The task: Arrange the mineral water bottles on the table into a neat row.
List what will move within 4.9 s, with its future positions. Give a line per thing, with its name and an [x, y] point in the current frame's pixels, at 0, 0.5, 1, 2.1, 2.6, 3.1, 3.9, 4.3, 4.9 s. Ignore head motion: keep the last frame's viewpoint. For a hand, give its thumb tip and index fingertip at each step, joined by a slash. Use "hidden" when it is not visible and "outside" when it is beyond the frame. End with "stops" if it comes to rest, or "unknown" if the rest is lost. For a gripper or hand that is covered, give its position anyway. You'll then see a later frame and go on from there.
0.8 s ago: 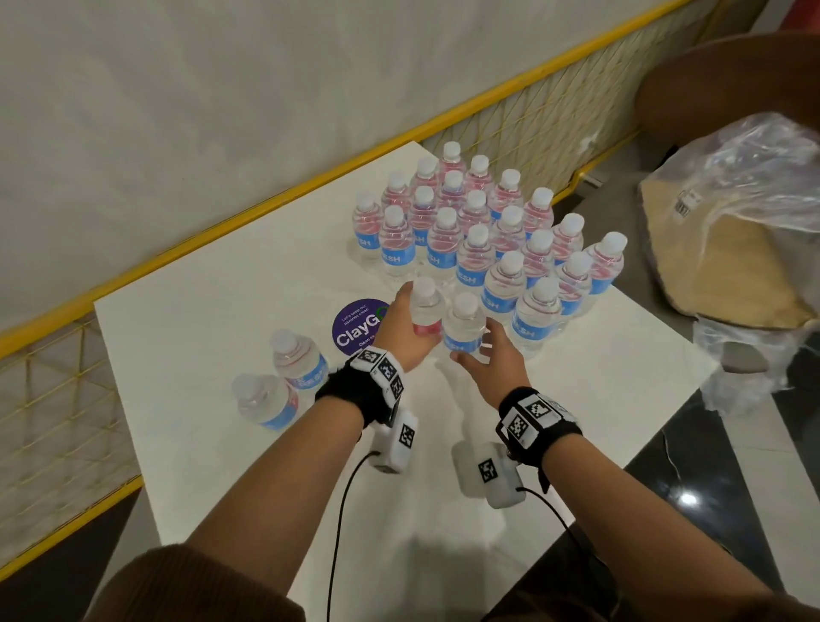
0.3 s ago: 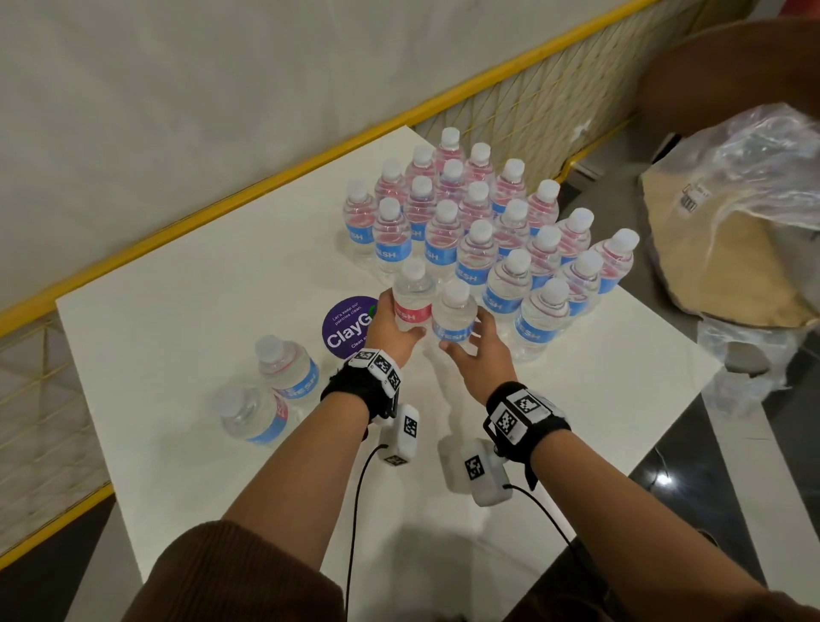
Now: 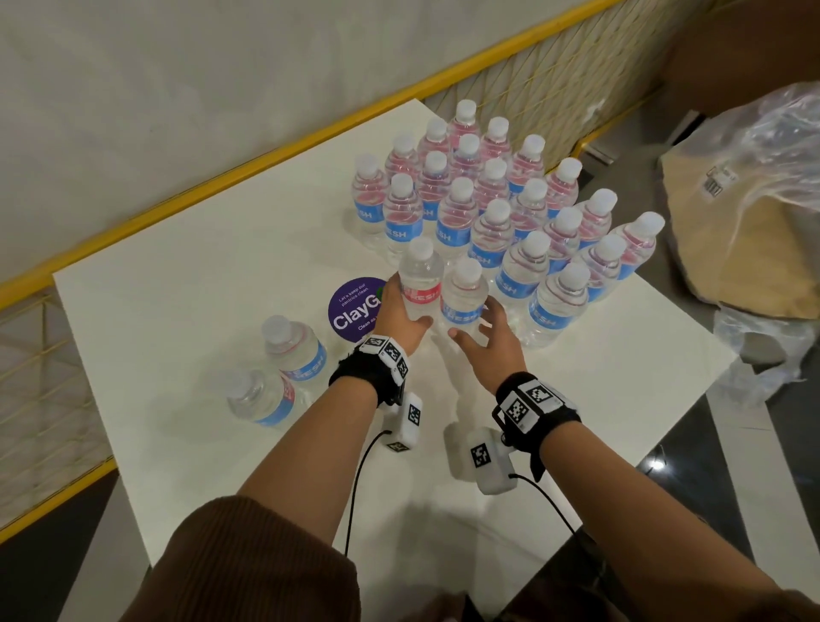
small water bottle with blue and pink label: [420, 276] [422, 276] [423, 265] [428, 247] stops
small water bottle with blue and pink label: [463, 296] [465, 286] [459, 285] [456, 276] [463, 268] stops
small water bottle with blue and pink label: [296, 351] [296, 351] [296, 351] [296, 351] [296, 351] [296, 351] [312, 351] [302, 352] [471, 354]
small water bottle with blue and pink label: [263, 398] [263, 398] [263, 398] [263, 398] [263, 398] [263, 398] [257, 392] [271, 378] [423, 355]
left hand: [433, 318]/[407, 278] [429, 314]/[410, 283] [427, 309]/[413, 283] [428, 285]/[414, 261] [428, 285]/[410, 260] [425, 277]/[403, 256] [318, 370]/[309, 339] [297, 387]/[251, 364] [451, 374]/[424, 328]
right hand: [454, 329]/[484, 294] [450, 316]/[484, 292] [447, 314]/[481, 281] [446, 303]/[479, 274] [446, 294]/[488, 269] [446, 290]/[482, 270] [321, 390]/[331, 331] [299, 381]/[307, 336] [477, 374]/[494, 331]

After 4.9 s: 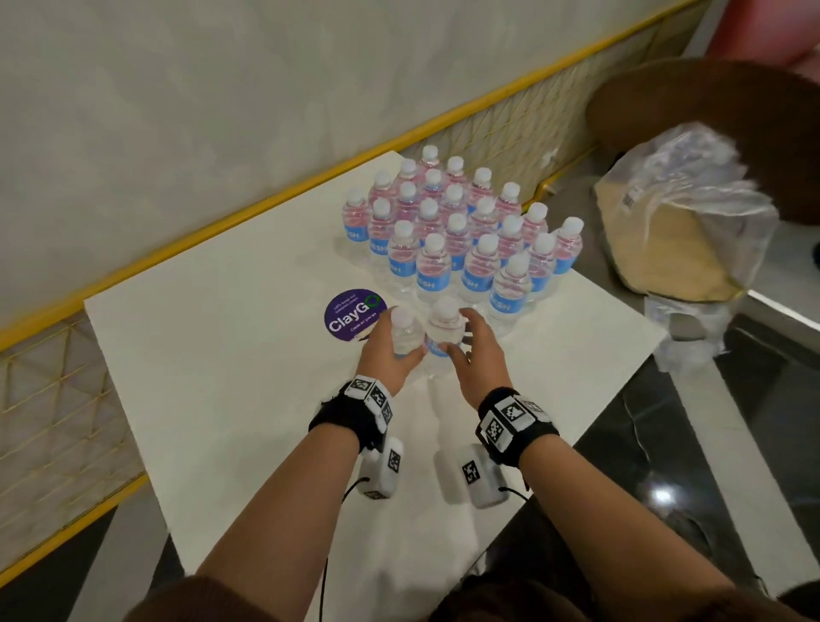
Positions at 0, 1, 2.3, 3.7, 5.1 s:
small water bottle with blue and pink label: [445, 331] [485, 321] stops
small water bottle with blue and pink label: [406, 336] [447, 308] [452, 298] stops
left hand: [428, 345]/[405, 311] [461, 335]/[439, 307] [454, 326]/[433, 314] [397, 301]/[364, 263] [452, 317]/[418, 266]
right hand: [449, 344]/[460, 310] [480, 341]/[501, 311] [469, 341]/[496, 326] [485, 340]/[533, 288] [480, 342]/[522, 299]

